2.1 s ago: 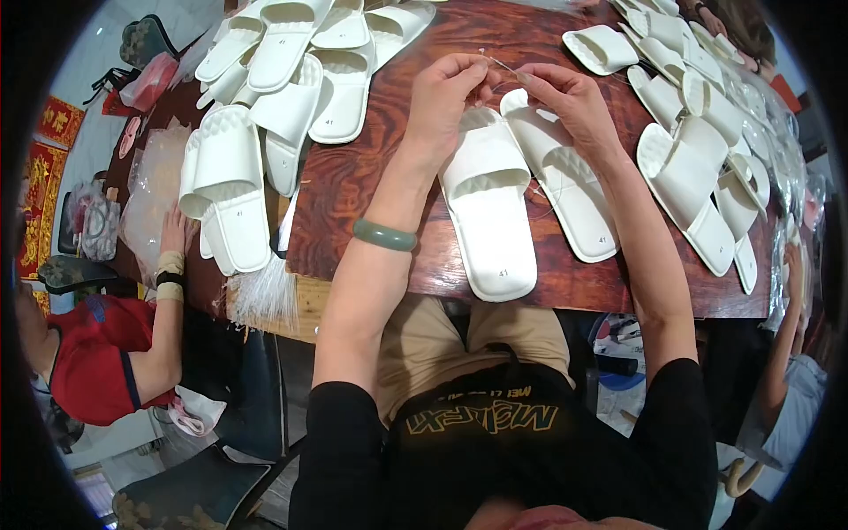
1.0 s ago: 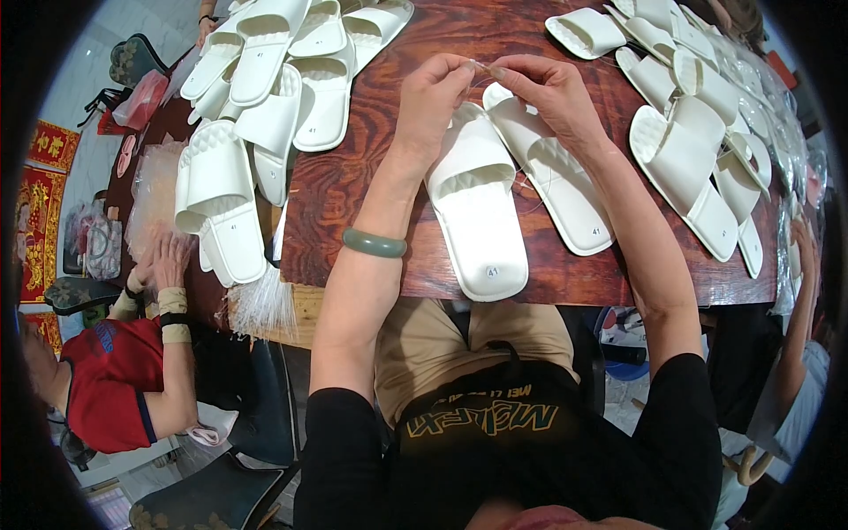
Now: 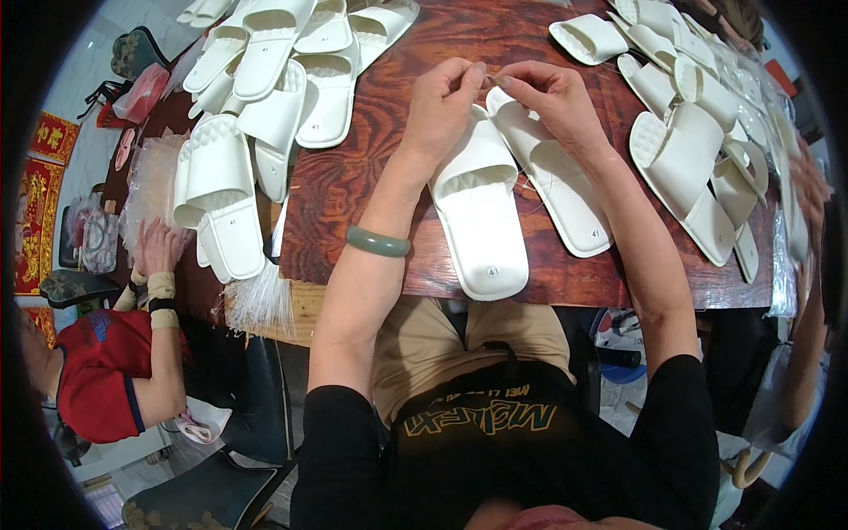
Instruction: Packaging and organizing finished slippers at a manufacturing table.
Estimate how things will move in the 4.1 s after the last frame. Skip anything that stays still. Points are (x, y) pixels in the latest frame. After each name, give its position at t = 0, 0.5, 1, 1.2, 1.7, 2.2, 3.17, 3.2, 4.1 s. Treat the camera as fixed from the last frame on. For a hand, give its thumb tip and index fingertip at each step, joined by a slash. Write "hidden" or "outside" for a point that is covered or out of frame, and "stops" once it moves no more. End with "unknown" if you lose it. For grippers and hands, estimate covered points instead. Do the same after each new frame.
white slide slipper: (480, 204) (480, 204) (480, 204) (480, 204) (480, 204) (480, 204) (480, 204) (480, 204) (446, 185)
white slide slipper: (551, 172) (551, 172) (551, 172) (551, 172) (551, 172) (551, 172) (551, 172) (551, 172) (535, 185)
left hand: (485, 66)/(490, 82) (485, 67)/(491, 84) (485, 72)/(487, 86) (484, 69)/(489, 83) (486, 71)/(489, 84) (485, 70)/(489, 84) (77, 447)/(88, 459) unknown
right hand: (503, 87)/(497, 84) (503, 87)/(498, 84) (502, 88)/(497, 85) (504, 88)/(497, 85) (503, 86)/(498, 83) (504, 86)/(499, 83) (512, 65)/(507, 63) (513, 64)/(507, 62) (512, 91)/(520, 104)

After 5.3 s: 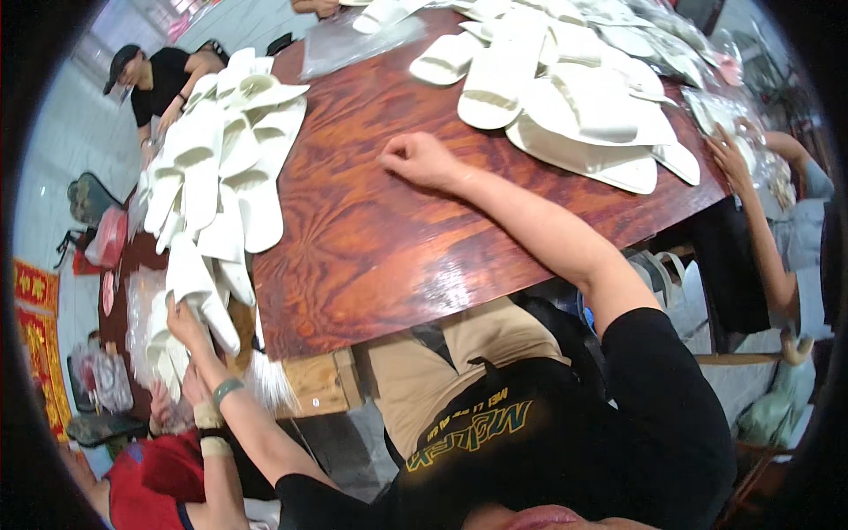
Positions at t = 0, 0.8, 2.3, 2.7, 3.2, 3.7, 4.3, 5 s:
white slide slipper: (201, 291) (210, 307) stops
white slide slipper: (183, 294) (196, 331) stops
white slide slipper: (596, 113) (594, 117) (395, 261) (385, 276) (385, 276) (385, 276) (385, 276) (398, 267)
white slide slipper: (504, 69) (504, 69) (465, 224) (452, 229) stops
thin plastic loop tie: hidden hidden (283, 310) (372, 294) (430, 321) (444, 306) (441, 292) (403, 244)
left hand: (182, 302)/(178, 289) (185, 322)/(170, 316) (359, 251)/(331, 211) (339, 292)/(358, 248) (340, 252)/(366, 227) (331, 152)/(340, 149) (343, 164)/(349, 163) (390, 163)/(381, 164)
right hand: (381, 159)/(387, 160) (615, 133)/(613, 119) (446, 224)/(430, 207) (402, 320)/(371, 269) (467, 331)/(450, 339) (467, 322)/(458, 337) (431, 293)/(426, 309) (399, 242)/(395, 256)

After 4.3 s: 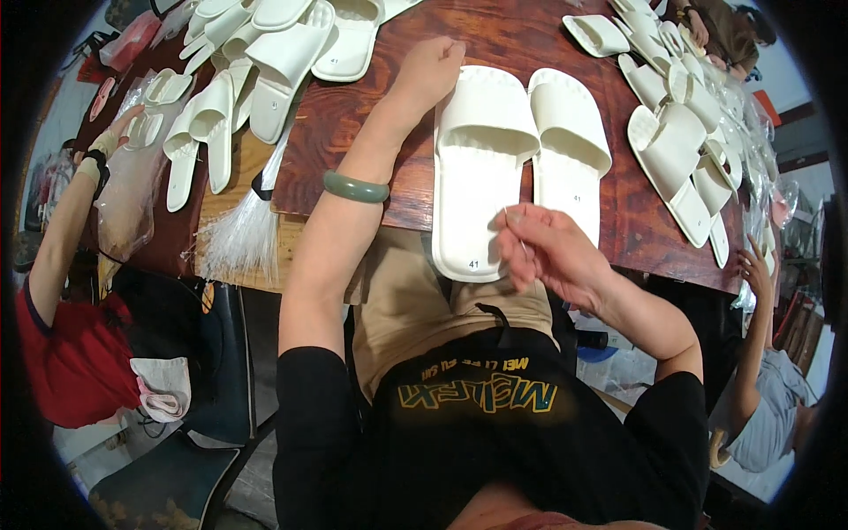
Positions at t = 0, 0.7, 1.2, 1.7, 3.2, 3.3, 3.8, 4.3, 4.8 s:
stack of clear plastic bags: hidden hidden hidden hidden (614, 153) (604, 152) (559, 40) (198, 138) (247, 204)
thin plastic loop tie: (507, 220) (483, 155) (495, 71) (530, 89) hidden hidden hidden hidden hidden
left hand: (464, 49)/(462, 53) (505, 77)/(490, 72) (498, 57)/(494, 55) (557, 73)/(551, 74) (522, 148)/(552, 170) (576, 120)/(609, 183) outside (166, 188)/(205, 147) (217, 45)/(222, 29)
right hand: (516, 215)/(499, 229) (499, 149)/(483, 161) (580, 234)/(564, 239) (568, 274)/(564, 243) (625, 224)/(621, 182) (638, 242)/(637, 187) (568, 166)/(559, 153) (578, 174)/(569, 160) (573, 167)/(566, 139)

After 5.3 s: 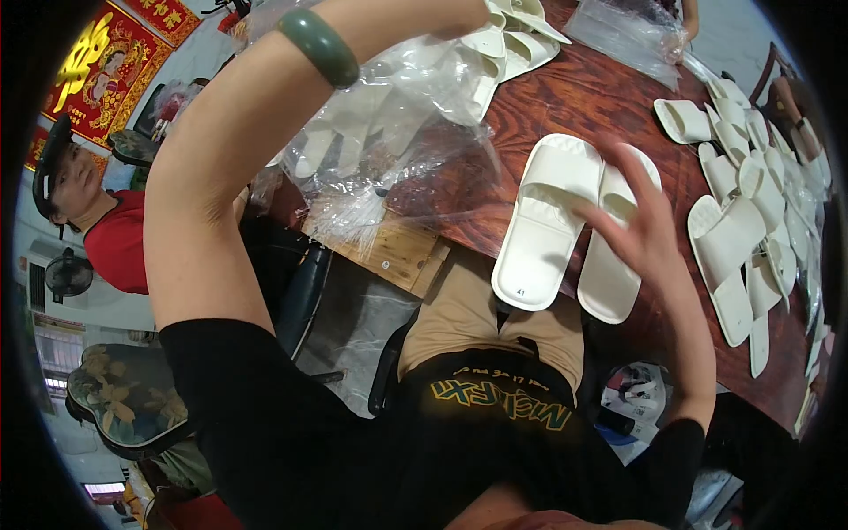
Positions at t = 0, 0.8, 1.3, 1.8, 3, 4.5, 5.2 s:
stack of clear plastic bags: (391, 126) (509, 70) (521, 84) (521, 98) (329, 81) (291, 102) (282, 104)
left hand: (439, 28)/(444, 21) (456, 83)/(407, 46) (446, 103)/(444, 96) (426, 126)/(431, 99) (281, 107)/(280, 96) (271, 131)/(281, 129) (511, 118)/(493, 134)
right hand: (579, 211)/(606, 134) (574, 106)/(570, 88) (595, 128)/(591, 110) (607, 139)/(609, 117) (610, 167)/(600, 142) (586, 212)/(585, 198) (652, 284)/(654, 271)

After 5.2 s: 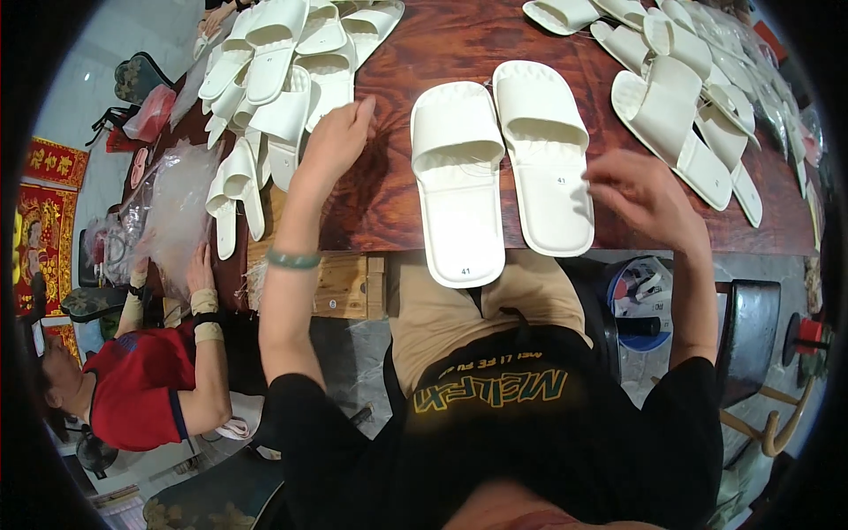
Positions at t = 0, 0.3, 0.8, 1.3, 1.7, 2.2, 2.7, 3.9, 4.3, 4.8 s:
thin plastic loop tie: hidden hidden (489, 82) (491, 74) (500, 64) hidden hidden (485, 76) (479, 72) (474, 64)
left hand: (371, 101)/(365, 125) (424, 58)/(394, 73) (431, 78)/(423, 81) (483, 65)/(482, 67) (503, 53)/(505, 57) (552, 84)/(544, 77) (536, 81)/(521, 71) (456, 53)/(462, 51) (458, 59)/(463, 58) (461, 61)/(465, 62)
right hand: (600, 191)/(595, 177) (581, 187)/(578, 175) (558, 162)/(558, 154) (537, 172)/(559, 135) (538, 158)/(558, 152) (536, 154)/(557, 154) (538, 154)/(558, 151) (513, 69)/(512, 61) (487, 59)/(484, 54) (484, 66)/(484, 66)

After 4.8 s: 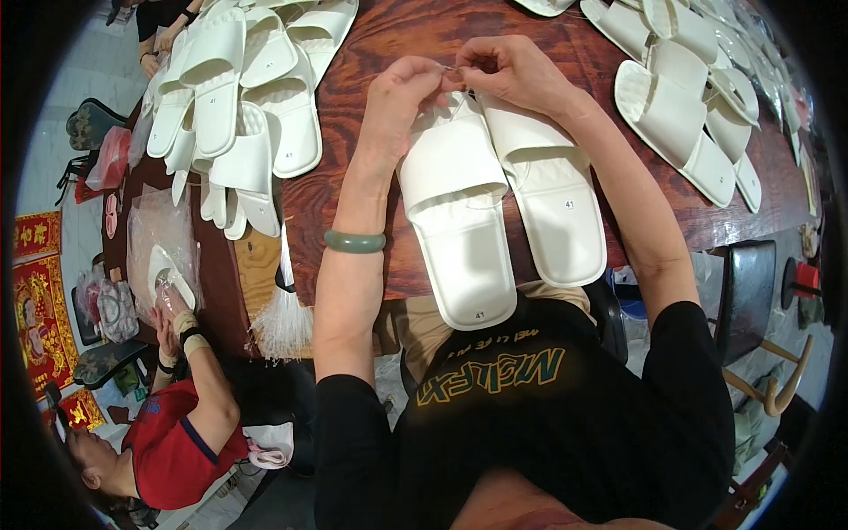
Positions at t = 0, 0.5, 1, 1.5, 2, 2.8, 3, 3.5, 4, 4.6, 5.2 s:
thin plastic loop tie: (453, 70) (465, 65) (476, 60) (475, 66) (479, 62) (475, 63) (477, 63) (472, 66) (476, 71) (447, 70) hidden
left hand: (437, 70)/(442, 70) (455, 70)/(455, 71) (455, 62)/(455, 67) (453, 64)/(453, 68) (459, 59)/(459, 64) (457, 64)/(455, 69) (458, 65)/(458, 68) (457, 66)/(456, 71) (457, 70)/(456, 75) (432, 64)/(436, 71) (475, 335)/(439, 282)
right hand: (465, 72)/(465, 70) (475, 70)/(469, 62) (485, 54)/(481, 56) (483, 61)/(481, 64) (489, 56)/(489, 59) (484, 57)/(483, 62) (485, 58)/(483, 62) (481, 60)/(481, 62) (482, 65)/(483, 66) (463, 67)/(462, 65) (477, 50)/(472, 54)

